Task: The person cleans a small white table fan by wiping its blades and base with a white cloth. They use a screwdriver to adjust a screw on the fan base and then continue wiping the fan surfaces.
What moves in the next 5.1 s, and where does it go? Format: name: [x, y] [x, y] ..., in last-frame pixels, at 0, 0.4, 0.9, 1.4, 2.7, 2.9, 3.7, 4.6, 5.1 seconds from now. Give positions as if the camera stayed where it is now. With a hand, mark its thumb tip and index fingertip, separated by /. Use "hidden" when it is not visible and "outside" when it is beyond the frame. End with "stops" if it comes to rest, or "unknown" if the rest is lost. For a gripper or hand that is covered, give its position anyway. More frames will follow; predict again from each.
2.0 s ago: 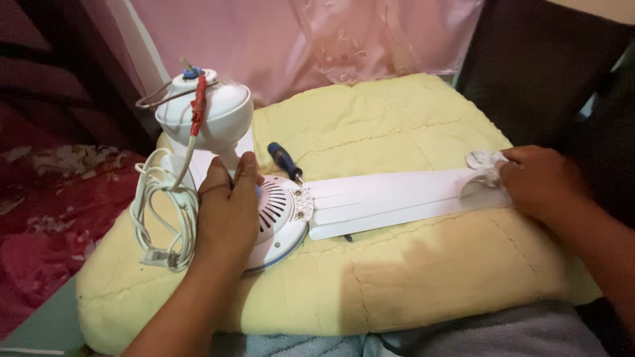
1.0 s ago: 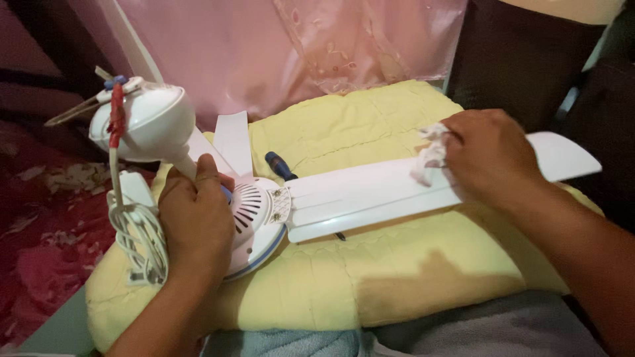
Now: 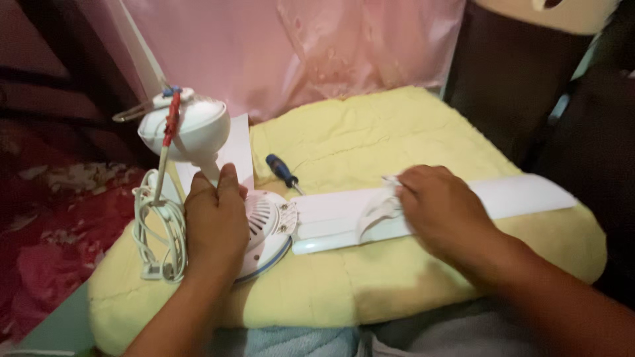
white cloth: [383, 208] [436, 190] [377, 215] [356, 216] [408, 205] [438, 196] [403, 204] [342, 219] [299, 221]
right hand: [400, 189]/[399, 187] [458, 179]/[458, 182] [395, 206]/[390, 209] [373, 232]/[362, 190] [423, 206]/[417, 182] [467, 202]/[453, 185] [421, 206]/[412, 186] [352, 216]/[348, 194] [311, 221]/[288, 173]

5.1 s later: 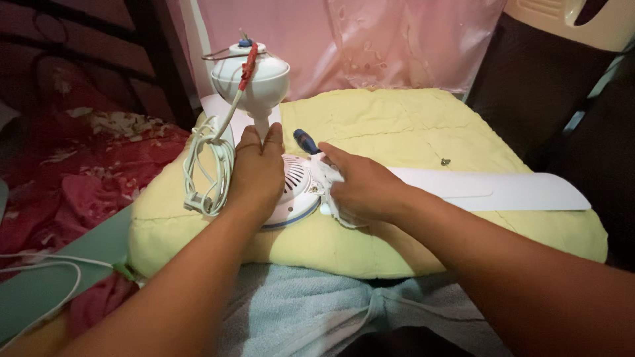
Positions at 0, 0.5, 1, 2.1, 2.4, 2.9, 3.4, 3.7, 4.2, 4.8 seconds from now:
white cloth: [326, 186] [365, 192] [372, 186] [326, 194] [339, 199] [339, 200] [346, 203] [345, 203] [343, 198] [346, 197]
right hand: [339, 187]/[322, 142] [382, 177]/[365, 171] [384, 172]/[379, 158] [344, 189]/[328, 157] [359, 199]/[342, 163] [358, 197]/[338, 171] [368, 215]/[346, 191] [365, 214]/[343, 187] [358, 215]/[344, 181] [367, 221]/[343, 182]

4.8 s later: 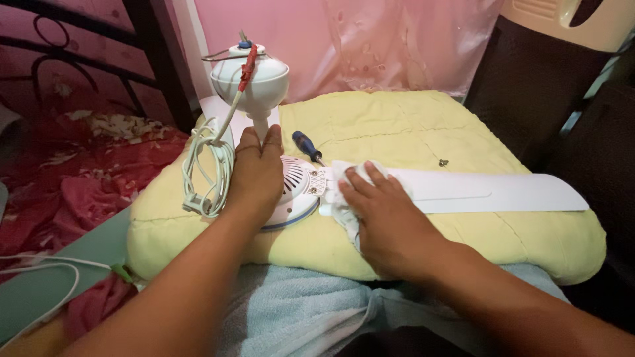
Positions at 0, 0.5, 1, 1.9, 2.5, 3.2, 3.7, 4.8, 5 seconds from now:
small white fan with coiled cord: [288, 178] [290, 179] [288, 176] [289, 178] [289, 178] [289, 177] [289, 177] [296, 177] [305, 184]
white cloth: [346, 198] [352, 206] [348, 200] [396, 202] [440, 198] [359, 199] [398, 198] [345, 200] [352, 205]
left hand: [274, 130]/[273, 137] [276, 132]/[275, 139] [276, 130]/[275, 139] [277, 132]/[275, 140] [279, 130]/[276, 139] [276, 131]/[275, 138] [276, 132]/[276, 137] [284, 130]/[281, 134] [295, 130]/[293, 131]
right hand: [367, 222]/[343, 183] [370, 230]/[348, 190] [362, 229]/[326, 191] [422, 204]/[401, 181] [467, 192]/[456, 182] [374, 201]/[355, 175] [422, 189]/[408, 177] [368, 209]/[347, 179] [372, 205]/[352, 179]

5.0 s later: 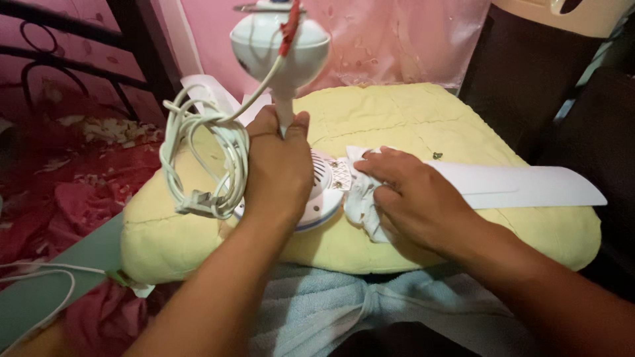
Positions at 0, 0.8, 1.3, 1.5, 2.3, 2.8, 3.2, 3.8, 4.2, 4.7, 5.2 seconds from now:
small white fan with coiled cord: [314, 173] [329, 173] [311, 174] [301, 177] [303, 179] [303, 179] [303, 178] [299, 177] [289, 181] stops
white cloth: [363, 194] [363, 181] [355, 171] [363, 177] [357, 175] [408, 152] [359, 165] [349, 149] [318, 173] [305, 167] [312, 175]
left hand: [301, 113]/[299, 116] [311, 103]/[308, 117] [295, 114]/[291, 125] [291, 117]/[286, 129] [286, 114]/[289, 143] [290, 113]/[293, 136] [291, 112]/[293, 141] [284, 110]/[294, 149] [288, 117]/[295, 139] [284, 115]/[293, 130] [285, 123]/[287, 147]
right hand: [386, 193]/[361, 167] [369, 164]/[350, 141] [366, 172]/[349, 135] [383, 171]/[365, 145] [380, 186]/[352, 158] [431, 133]/[418, 116] [377, 156]/[357, 150] [362, 134]/[359, 101] [315, 198]/[309, 149] [307, 162]/[296, 151] [313, 196]/[304, 169]

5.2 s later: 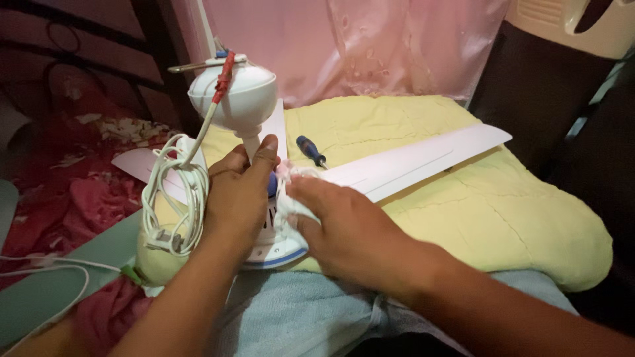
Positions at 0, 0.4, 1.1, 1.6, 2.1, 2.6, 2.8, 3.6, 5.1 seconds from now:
white cloth: [293, 198] [289, 200] [294, 211] [295, 204] [297, 212] [305, 205] [299, 212] [368, 186] [427, 173]
right hand: [291, 220]/[286, 191] [292, 200]/[287, 185] [290, 221]/[287, 190] [291, 190]/[289, 177] [304, 224]/[296, 193] [313, 213]/[306, 186] [305, 222]/[296, 188] [377, 177]/[377, 166] [437, 174]/[423, 163]

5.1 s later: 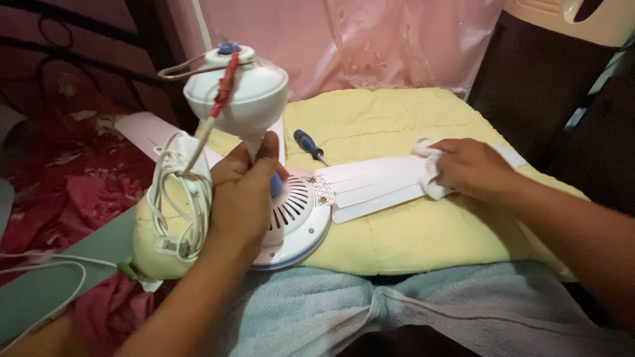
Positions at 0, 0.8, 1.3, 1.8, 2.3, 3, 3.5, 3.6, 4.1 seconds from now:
white cloth: [430, 168] [429, 172] [339, 186] [361, 183] [384, 187] [403, 184] [324, 188] [326, 189] [306, 86]
left hand: [272, 137]/[282, 165] [269, 138]/[280, 163] [269, 140]/[283, 167] [269, 139]/[284, 157] [269, 139]/[283, 162] [271, 140]/[282, 163] [269, 140]/[280, 164] [268, 140]/[279, 170] [271, 157]/[278, 147]
right hand: [440, 168]/[425, 156] [442, 166]/[433, 157] [352, 189]/[333, 176] [379, 186]/[363, 180] [401, 191]/[393, 197] [413, 174]/[399, 164] [342, 202]/[326, 180] [340, 193]/[321, 174] [334, 58]/[308, 43]

